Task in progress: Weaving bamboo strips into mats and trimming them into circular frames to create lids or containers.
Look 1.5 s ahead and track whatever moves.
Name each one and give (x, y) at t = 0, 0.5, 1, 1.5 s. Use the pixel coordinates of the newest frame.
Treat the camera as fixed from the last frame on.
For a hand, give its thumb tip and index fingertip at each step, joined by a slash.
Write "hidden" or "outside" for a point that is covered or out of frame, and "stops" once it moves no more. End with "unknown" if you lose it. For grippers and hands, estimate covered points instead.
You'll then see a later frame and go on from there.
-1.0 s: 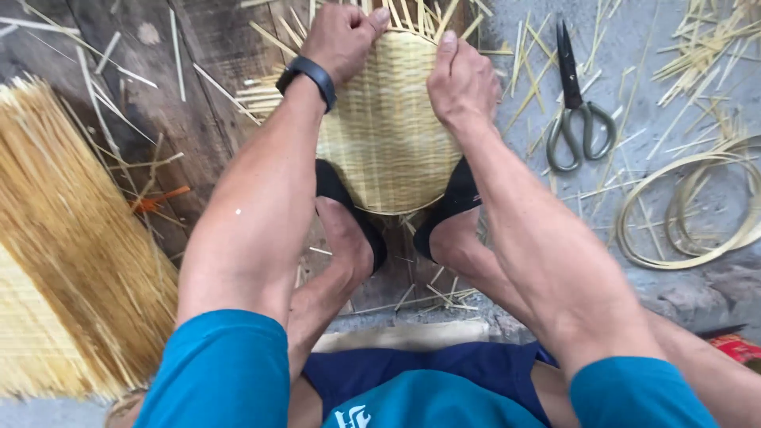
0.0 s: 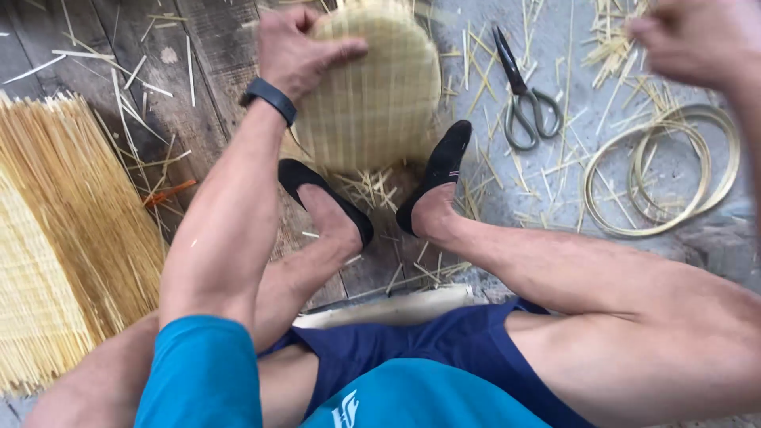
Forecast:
round woven bamboo mat: (366, 89) (370, 140) (377, 123) (372, 124)
large dark scissors: (521, 93) (520, 120) (516, 138) (462, 142)
round wooden mold: hidden (374, 146) (379, 125) (378, 124)
left hand: (361, 42)/(333, 33) (366, 204)/(376, 198) (406, 180)/(405, 101) (409, 143)/(363, 91)
right hand: (632, 29)/(644, 46) (518, 163)/(540, 138) (510, 180)/(522, 168) (452, 169)/(483, 157)

